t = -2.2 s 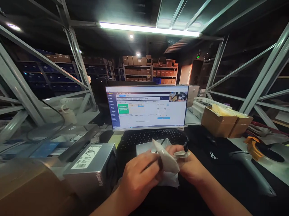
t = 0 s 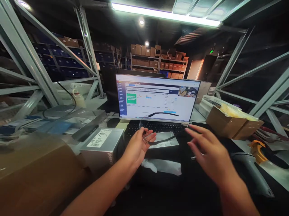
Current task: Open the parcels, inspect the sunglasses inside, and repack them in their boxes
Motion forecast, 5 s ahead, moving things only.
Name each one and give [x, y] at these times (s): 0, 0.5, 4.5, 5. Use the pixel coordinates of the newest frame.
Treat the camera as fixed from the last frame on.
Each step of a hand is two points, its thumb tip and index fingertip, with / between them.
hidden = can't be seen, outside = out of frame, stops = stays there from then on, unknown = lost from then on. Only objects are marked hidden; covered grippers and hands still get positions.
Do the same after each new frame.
dark sunglasses: [160, 133] [175, 131] hidden hidden
left hand: [143, 127]/[147, 130] [162, 168]/[166, 146] unknown
right hand: [192, 143]/[185, 132] [197, 131]/[194, 129] unknown

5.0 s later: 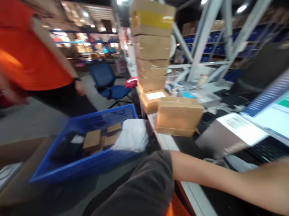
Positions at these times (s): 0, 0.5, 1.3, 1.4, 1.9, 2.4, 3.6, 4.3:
translucent plastic sleeve: hidden outside outside outside outside outside [264, 172] [277, 180]

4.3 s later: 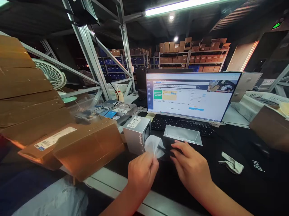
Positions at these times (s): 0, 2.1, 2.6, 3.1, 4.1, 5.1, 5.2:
grey drawstring pouch: hidden hidden [166, 153] [205, 180] [189, 178] [180, 169] [180, 168]

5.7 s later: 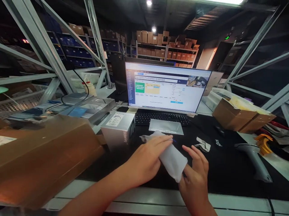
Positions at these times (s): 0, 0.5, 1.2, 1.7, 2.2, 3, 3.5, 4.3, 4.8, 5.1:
grey drawstring pouch: [170, 156] [167, 151] [160, 147] [164, 147] [168, 140] [193, 143] [151, 162] [168, 157] [168, 157] hidden
black zippered glasses case: [173, 159] [173, 159] hidden hidden hidden [165, 167] [163, 176] [165, 166] [170, 164] [172, 164]
left hand: [155, 158]/[176, 144] [163, 177]/[163, 165] [156, 178]/[147, 191] [146, 168]/[144, 174] [156, 134]/[154, 141] [144, 168]/[154, 163] [152, 175]/[158, 173] [146, 173]/[150, 162] [164, 174]/[169, 141] [160, 173]/[169, 152]
right hand: [182, 165]/[174, 162] [178, 160]/[172, 162] [177, 155]/[174, 158] [214, 143]/[214, 140] [213, 138]/[212, 131] [190, 138]/[198, 129] [157, 161]/[152, 158] [191, 173]/[186, 164] [188, 171]/[183, 169] [192, 161]/[196, 175]

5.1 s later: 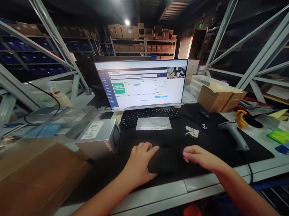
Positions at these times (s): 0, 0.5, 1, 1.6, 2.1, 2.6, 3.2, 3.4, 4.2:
black zippered glasses case: [165, 160] [146, 161] [160, 168] [174, 159] [193, 152] [207, 145] [188, 152] [180, 151] [157, 149]
silver inner box tray: [154, 124] [154, 124] [154, 124] [154, 124] [157, 128] [159, 153] [151, 163] [148, 162] [162, 148]
left hand: [153, 172]/[159, 149] [151, 167]/[131, 142] [155, 200]/[147, 144] [162, 169]/[178, 154] [144, 138]/[144, 138] [149, 170]/[152, 170] [149, 176]/[153, 177] [149, 175]/[148, 171] [153, 167]/[131, 144]
right hand: [181, 153]/[187, 164] [157, 147]/[157, 160] [175, 140]/[176, 152] [178, 165]/[177, 132] unknown

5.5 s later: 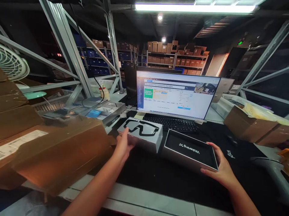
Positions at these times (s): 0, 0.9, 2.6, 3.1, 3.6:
black zippered glasses case: [191, 150] [193, 158] hidden hidden hidden
silver inner box tray: [190, 154] [193, 161] hidden hidden hidden
silver box sleeve with sunglasses print: [141, 134] [157, 153] [169, 160] stops
left hand: [128, 127]/[128, 131] [142, 157]/[137, 154] [155, 131]/[154, 125] stops
right hand: [200, 166]/[207, 143] [195, 176]/[195, 145] unknown

